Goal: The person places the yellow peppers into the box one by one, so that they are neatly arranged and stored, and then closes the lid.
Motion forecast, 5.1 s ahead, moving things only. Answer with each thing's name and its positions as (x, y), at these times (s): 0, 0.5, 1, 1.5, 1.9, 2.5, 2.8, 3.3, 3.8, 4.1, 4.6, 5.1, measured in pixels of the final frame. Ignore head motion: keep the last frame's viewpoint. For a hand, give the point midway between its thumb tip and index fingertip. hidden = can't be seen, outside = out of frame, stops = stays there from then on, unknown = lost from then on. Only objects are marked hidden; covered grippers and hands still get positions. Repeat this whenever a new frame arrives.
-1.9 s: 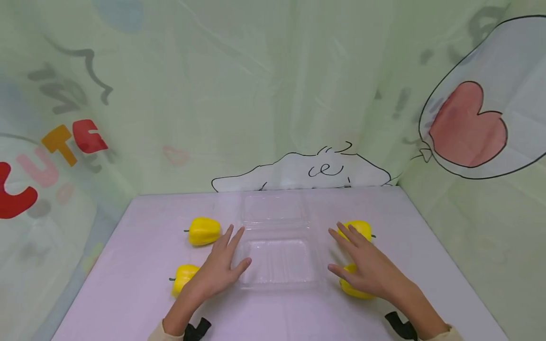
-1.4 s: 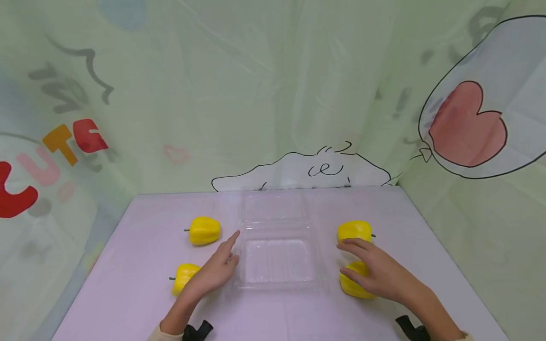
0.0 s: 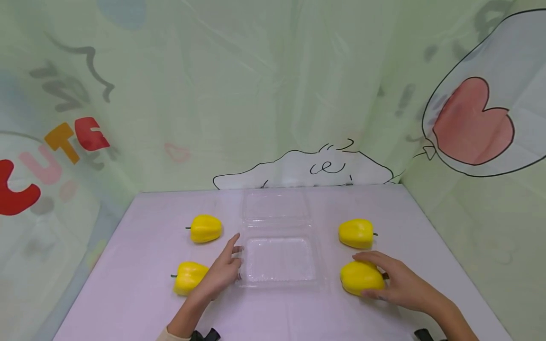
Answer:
yellow bell pepper: (362, 278) (363, 279) (362, 279) (360, 274) (358, 269) (352, 264) (347, 262) (338, 259) (332, 257) (328, 256) (324, 256) (315, 254)
right hand: (367, 274) (369, 274) (368, 275) (367, 271) (366, 266) (360, 261) (356, 259) (346, 256) (340, 254) (337, 253) (333, 253) (324, 253)

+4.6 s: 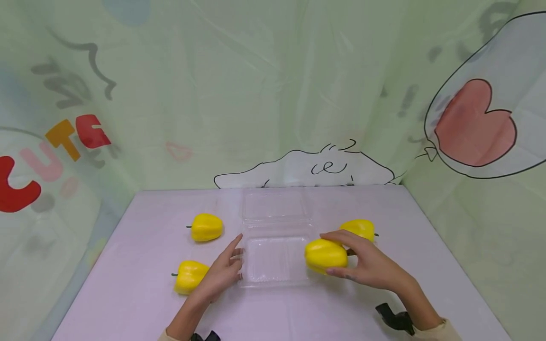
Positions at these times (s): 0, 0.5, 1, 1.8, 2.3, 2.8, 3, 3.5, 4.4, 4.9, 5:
yellow bell pepper: (326, 257) (317, 255) (312, 256) (307, 260) (304, 262) (301, 264) stops
right hand: (334, 253) (326, 253) (321, 254) (316, 259) (312, 260) stops

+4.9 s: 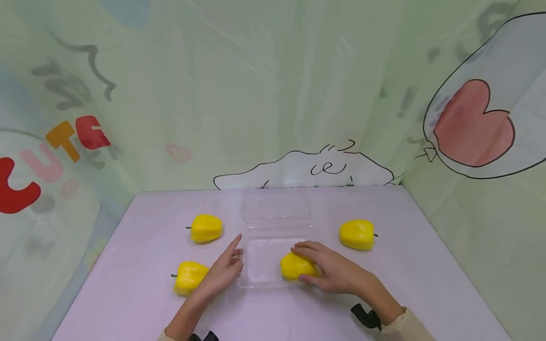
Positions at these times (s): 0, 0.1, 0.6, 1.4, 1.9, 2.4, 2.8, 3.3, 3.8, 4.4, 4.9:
yellow bell pepper: (357, 235) (357, 235) (357, 235) (357, 235) (357, 235) (356, 234) (356, 235) (356, 234) (351, 230) (333, 229) (321, 231)
right hand: (308, 264) (309, 263) (321, 253) (358, 232) (369, 228) (369, 231) (368, 231) (367, 232) (362, 226) (348, 226) (335, 228)

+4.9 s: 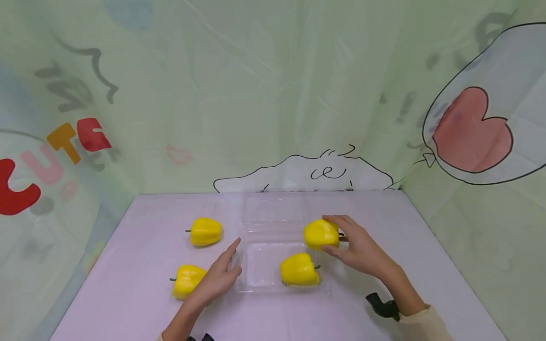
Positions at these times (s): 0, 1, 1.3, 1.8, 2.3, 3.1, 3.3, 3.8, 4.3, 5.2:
yellow bell pepper: (322, 235) (306, 233) (303, 234) (299, 236) stops
right hand: (335, 232) (319, 231) (316, 232) (312, 234) stops

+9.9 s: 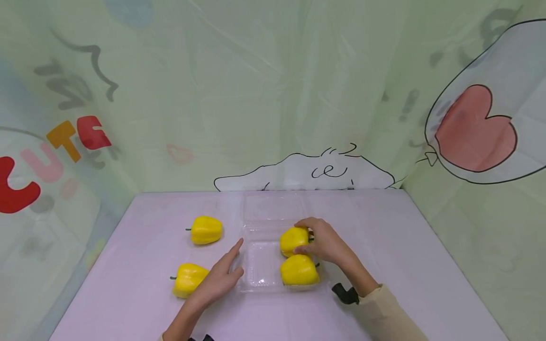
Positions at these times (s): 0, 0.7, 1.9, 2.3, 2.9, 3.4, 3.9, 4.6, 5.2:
right hand: (307, 237) (308, 235) (308, 236) (318, 235) (331, 249) (332, 255) stops

